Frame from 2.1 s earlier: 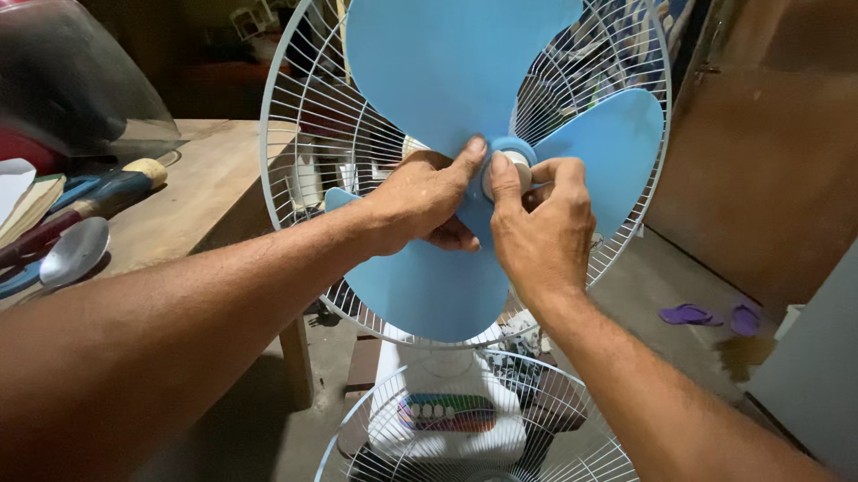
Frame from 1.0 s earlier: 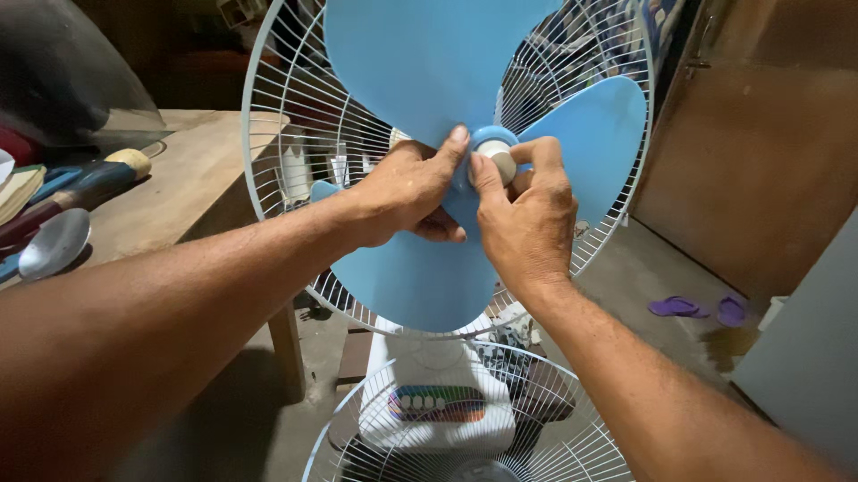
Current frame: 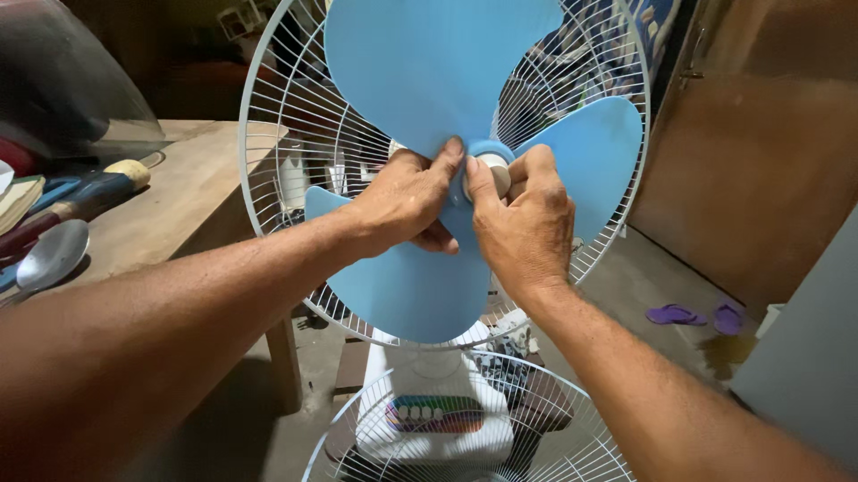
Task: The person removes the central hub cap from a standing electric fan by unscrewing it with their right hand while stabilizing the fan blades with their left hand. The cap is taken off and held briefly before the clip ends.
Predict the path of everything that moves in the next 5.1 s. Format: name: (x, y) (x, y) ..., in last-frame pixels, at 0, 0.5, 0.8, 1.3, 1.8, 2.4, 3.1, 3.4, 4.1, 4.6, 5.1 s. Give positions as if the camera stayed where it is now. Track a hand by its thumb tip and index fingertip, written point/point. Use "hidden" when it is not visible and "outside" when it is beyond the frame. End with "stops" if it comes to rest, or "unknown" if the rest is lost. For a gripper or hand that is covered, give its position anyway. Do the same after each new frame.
left hand: (456, 137)/(449, 162) (459, 140)/(452, 161) (460, 137)/(459, 161) (449, 143)/(474, 200) (450, 136)/(446, 193) (438, 152)/(464, 205) (456, 134)/(452, 187) (440, 146)/(449, 200) (445, 138)/(449, 194) (450, 139)/(447, 206) (451, 140)/(450, 186)
right hand: (471, 162)/(505, 184) (473, 181)/(507, 179) (478, 150)/(524, 173) (479, 153)/(511, 175) (471, 170)/(502, 178) (476, 148)/(515, 178) (479, 146)/(488, 190) (468, 146)/(477, 201) (465, 156)/(497, 211) (467, 184)/(508, 207) (481, 201)/(524, 197)

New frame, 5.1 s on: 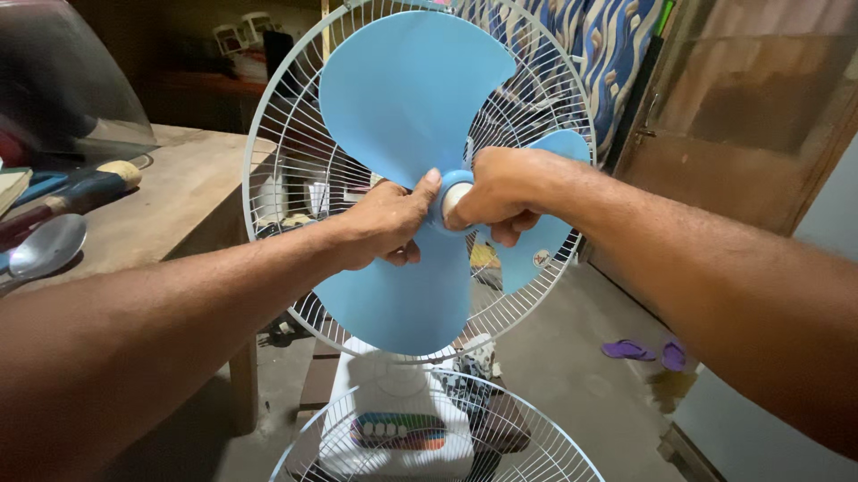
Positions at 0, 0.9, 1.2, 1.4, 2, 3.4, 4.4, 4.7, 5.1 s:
white round hub cap: (459, 205) (460, 207) (460, 209) (459, 209) (463, 207) (469, 210) (460, 207) (473, 204) (437, 202)
blue three-blade fan propeller: (449, 201) (451, 203) (450, 206) (450, 205) (454, 201) (460, 204) (450, 204) (463, 199) (430, 201)
left hand: (433, 173)/(430, 214) (434, 175)/(435, 212) (434, 177)/(432, 213) (435, 177)/(434, 206) (438, 182)/(433, 228) (432, 195)/(433, 254) (427, 181)/(429, 225) (439, 205)/(457, 237) (410, 170)/(396, 202)
right hand: (456, 228)/(494, 228) (453, 221)/(484, 228) (456, 223)/(483, 230) (457, 225)/(487, 230) (455, 223)/(487, 231) (460, 195)/(481, 216) (445, 213)/(478, 210) (458, 214)/(493, 205) (450, 201)/(473, 140)

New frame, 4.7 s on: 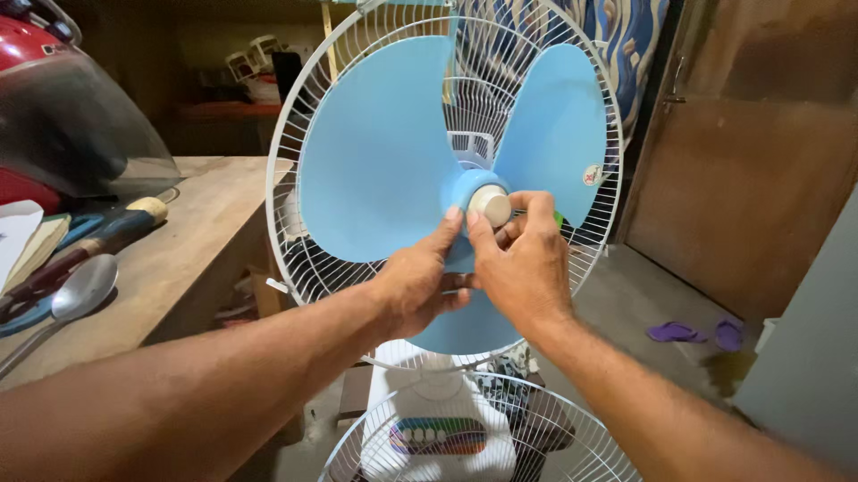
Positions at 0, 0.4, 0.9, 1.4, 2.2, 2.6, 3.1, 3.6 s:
white round hub cap: (489, 206) (453, 208) (456, 225) (463, 218) (468, 200) (467, 222) stops
blue three-blade fan propeller: (479, 202) (446, 206) (454, 222) (459, 214) (465, 198) (458, 218) stops
left hand: (456, 210)/(476, 240) (423, 177)/(412, 210) (478, 201)/(437, 213) (488, 209)/(457, 196) (481, 200)/(442, 170) (343, 137)/(319, 103) (253, 137)/(264, 167) (259, 144)/(268, 175)
right hand: (475, 218)/(510, 206) (466, 206)/(484, 142) (447, 252)/(479, 236) (458, 246)/(481, 218) (476, 229)/(501, 197) (555, 91)/(582, 86) (594, 113)/(590, 135) (605, 123)/(607, 150)

